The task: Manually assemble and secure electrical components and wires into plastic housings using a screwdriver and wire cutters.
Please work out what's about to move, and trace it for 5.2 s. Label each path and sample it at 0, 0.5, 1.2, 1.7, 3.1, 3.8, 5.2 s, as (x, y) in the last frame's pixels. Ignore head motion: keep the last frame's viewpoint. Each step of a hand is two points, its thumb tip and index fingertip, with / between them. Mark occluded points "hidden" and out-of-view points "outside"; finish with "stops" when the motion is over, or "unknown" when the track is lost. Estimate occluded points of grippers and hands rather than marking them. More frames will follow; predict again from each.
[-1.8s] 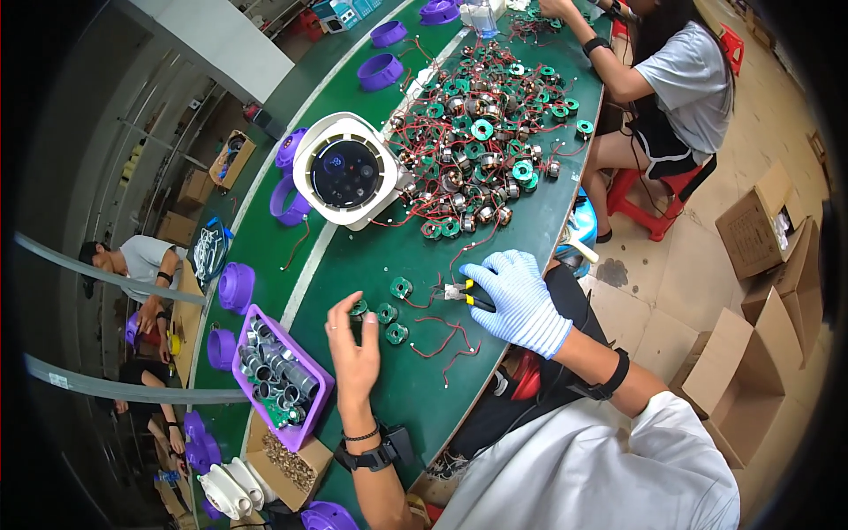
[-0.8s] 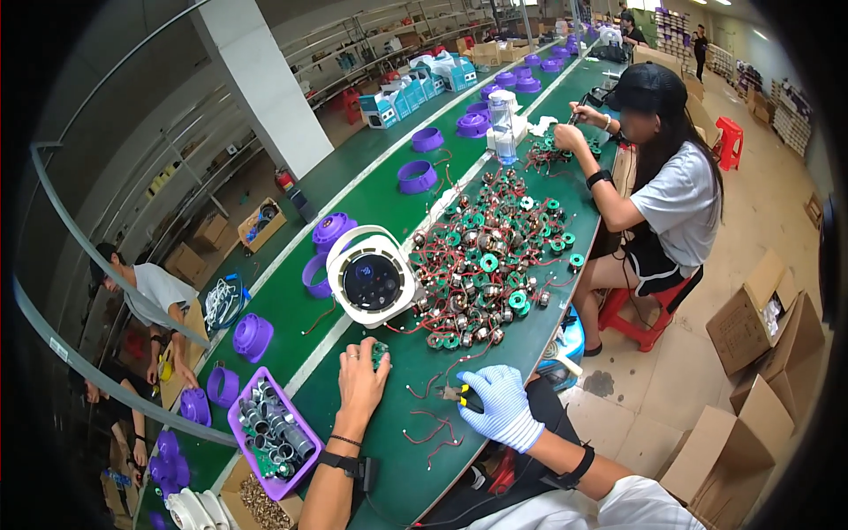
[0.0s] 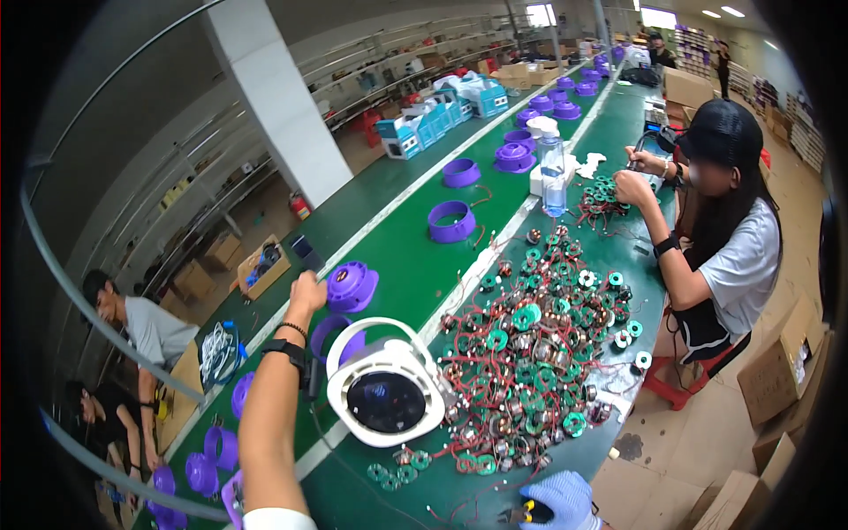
yellow and black wire cutters: (527, 511) (524, 501) (484, 523) (382, 524) outside (529, 483) (531, 491)
purple plastic housing: (350, 286) (337, 283) (316, 514) (331, 521) (317, 503) (306, 447) (321, 388)
motor stator with green circuit board: (344, 277) (331, 275) (341, 505) (345, 513) outside (496, 466) (500, 478)
red wire with white connector: hidden hidden hidden hidden (331, 524) (464, 491) (467, 493)
left hand: (324, 281)/(315, 281) (310, 279)/(309, 277) (323, 486)/(307, 452) (333, 480)/(317, 459) (320, 465)/(299, 442) (289, 410)/(287, 410) (297, 429)/(299, 413)
right hand: (520, 520)/(525, 493) (514, 517)/(520, 492) outside/(464, 529) outside outside (535, 487)/(541, 480) (536, 498)/(539, 481)

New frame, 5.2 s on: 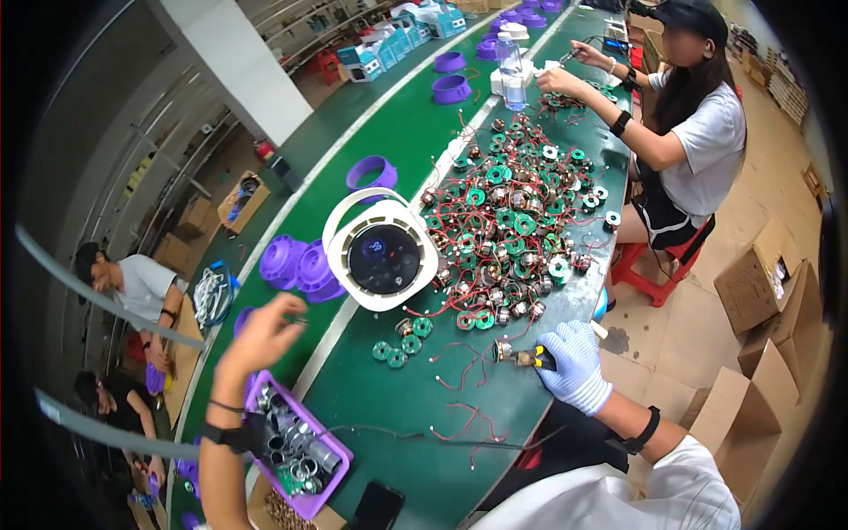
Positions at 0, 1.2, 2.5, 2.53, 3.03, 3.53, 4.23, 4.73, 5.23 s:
yellow and black wire cutters: (535, 358) (532, 349) (539, 354) (538, 358) (486, 428) (500, 413) (487, 428) (496, 439) (499, 426)
motor stator with green circuit board: (502, 351) (498, 340) (501, 343) (501, 348) (445, 407) (437, 422) (441, 428) (452, 435) (451, 445)
red wire with white connector: (474, 367) (473, 372) (484, 371) (481, 370) (411, 435) (445, 411) (458, 421) (476, 432) (461, 428)
left hand: (299, 327)/(299, 311) outside/(342, 502) (470, 394)/(465, 385) (465, 397)/(457, 383) (455, 421)/(449, 391) (438, 431)/(439, 406) (444, 437)/(442, 410) (449, 444)/(456, 422) (443, 458)/(460, 427)
right hand: (541, 366)/(541, 345) (532, 353)/(538, 339) (532, 364)/(539, 348) (529, 369)/(537, 354) (482, 447)/(486, 456) (519, 430)/(506, 394) (510, 442)/(494, 408) (500, 455)/(505, 449) (506, 457)/(497, 462)

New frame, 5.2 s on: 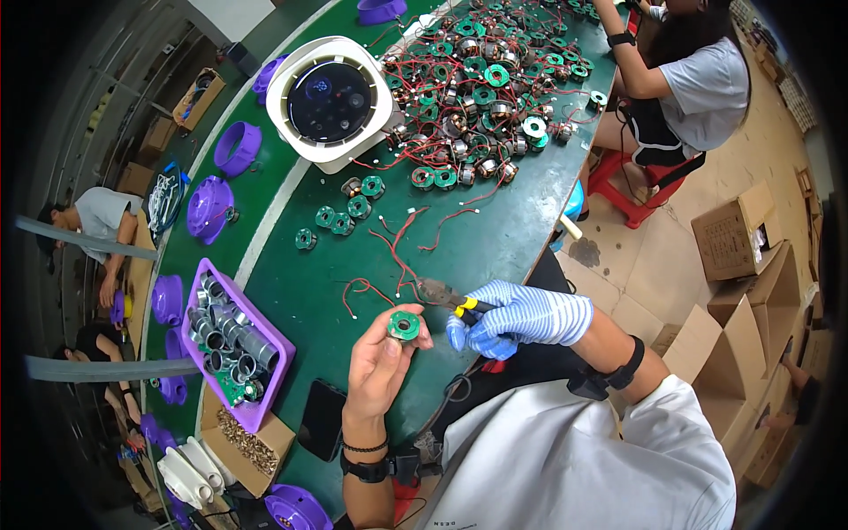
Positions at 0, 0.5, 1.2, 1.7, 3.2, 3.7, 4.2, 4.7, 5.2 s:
yellow and black wire cutters: (462, 305) (466, 252) (449, 328) (448, 326) hidden (447, 323) stops
motor stator with green circuit board: (404, 326) (395, 314) (387, 314) (387, 316) hidden hidden (384, 316) (384, 314) (385, 306)
left hand: (393, 342)/(416, 305) (396, 332)/(399, 293) (403, 331)/(373, 299) (401, 332)/(374, 304) unknown
right hand: (470, 346)/(460, 352) (489, 270)/(480, 228) (465, 349)/(454, 299) (466, 343)/(456, 300) unknown

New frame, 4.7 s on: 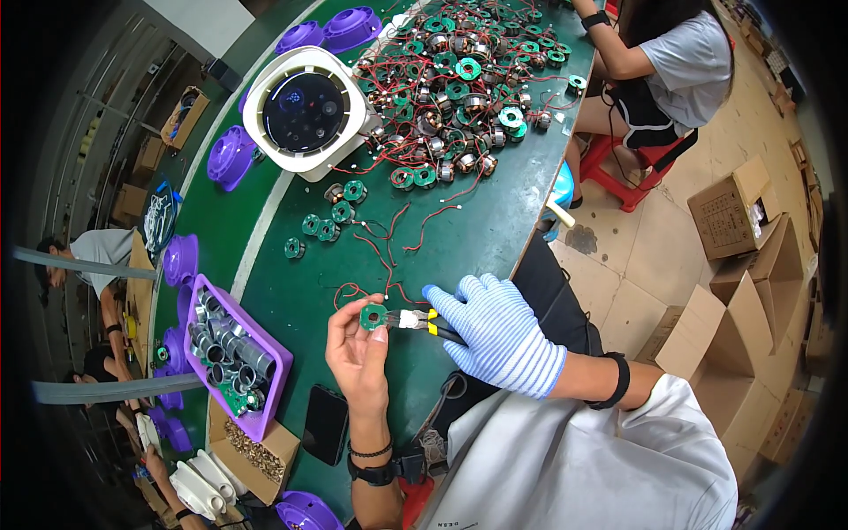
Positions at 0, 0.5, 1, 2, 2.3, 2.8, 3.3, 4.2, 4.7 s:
yellow and black wire cutters: (431, 322) (432, 318) (436, 320) (463, 247) (469, 244) (467, 250) (466, 247) (463, 244) (458, 237)
motor stator with green circuit board: (374, 317) (374, 309) (377, 310) (306, 234) hidden hidden hidden hidden hidden
bunch of green motor stators: (327, 220) (327, 220) (327, 220) (327, 220) (349, 199) (320, 195) (261, 245) (277, 247) (315, 253)
left hand: (382, 327)/(361, 298) (376, 323)/(359, 293) (381, 326)/(361, 295) (313, 237)/(286, 219) (364, 209)/(338, 181) (336, 197)/(319, 189) (223, 235)/(245, 231) (269, 223)/(276, 232) (309, 228)/(297, 219)
right hand: (448, 339)/(436, 290) (450, 339)/(438, 288) (449, 336)/(442, 298) (471, 267)/(467, 225) (473, 266)/(469, 223) (470, 268)/(463, 226) (469, 266)/(463, 225) (465, 260)/(460, 225) (457, 250)/(449, 220)

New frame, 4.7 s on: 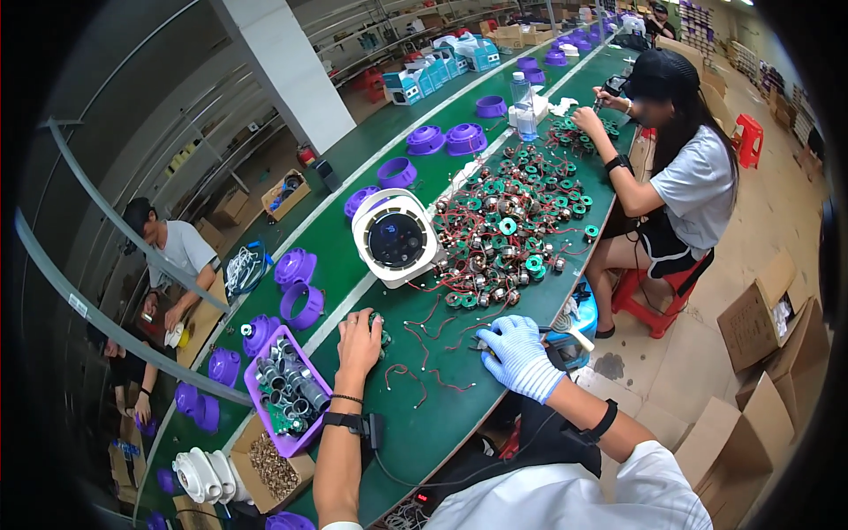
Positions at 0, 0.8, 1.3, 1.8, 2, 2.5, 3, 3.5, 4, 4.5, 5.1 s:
yellow and black wire cutters: (486, 347) (502, 350) (506, 354) (480, 368) (465, 392) (462, 399) stops
motor stator with green circuit board: (246, 330) (246, 330) (237, 306) (365, 362) (412, 380) (433, 383) (431, 386) (432, 387) (435, 389) stops
left hand: (379, 320)/(371, 312) (283, 289)/(283, 284) (251, 317)/(245, 310) (366, 373)/(375, 362) (410, 391)/(409, 376) (424, 397)/(417, 384) stops
right hand: (484, 357)/(482, 334) (513, 372)/(513, 340) (508, 373)/(516, 345) (480, 386)/(486, 356) (471, 412)/(476, 379) (479, 422)/(477, 383) stops

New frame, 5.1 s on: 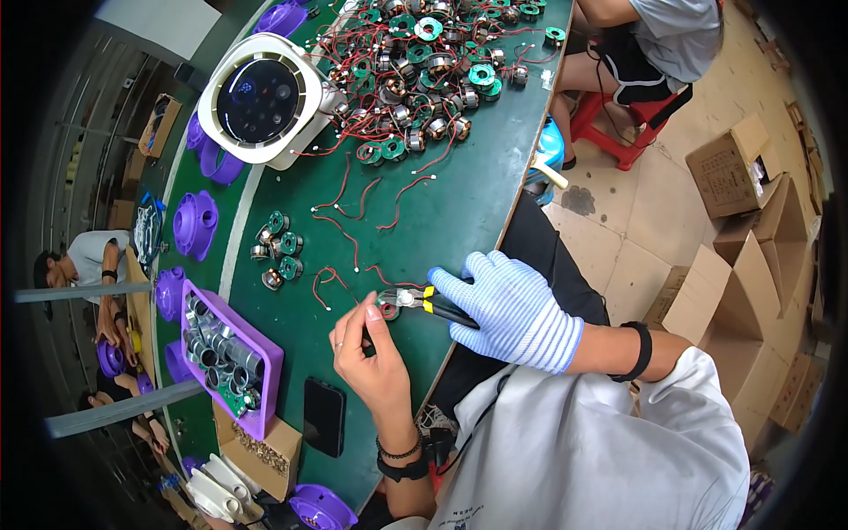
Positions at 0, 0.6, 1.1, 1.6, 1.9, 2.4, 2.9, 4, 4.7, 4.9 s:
yellow and black wire cutters: (427, 299) (410, 290) (366, 274) (367, 285) (361, 280) (361, 288) (364, 289) (413, 310) (425, 289) (419, 309)
motor stator with green circuit board: (387, 306) (386, 312) (395, 313) (389, 314) (388, 325) (390, 322) (390, 324) (413, 330) (422, 335) (422, 338)
left hand: (379, 311)/(364, 296) (394, 322)/(377, 306) (393, 329)/(385, 329) (382, 341)/(371, 328) (395, 337)/(386, 330) (400, 343)/(393, 345) (392, 339)/(385, 340) (402, 354)/(401, 350) (404, 354)/(393, 352) (404, 350)/(392, 344)
right hand: (457, 327)/(442, 275) (434, 318)/(434, 271) (399, 299)/(403, 264) (398, 312)/(402, 275) (387, 310)/(394, 268) (388, 311)/(393, 272) (394, 313)/(395, 274) (450, 319)/(443, 286) (428, 345)/(431, 296) (427, 349)/(421, 298)

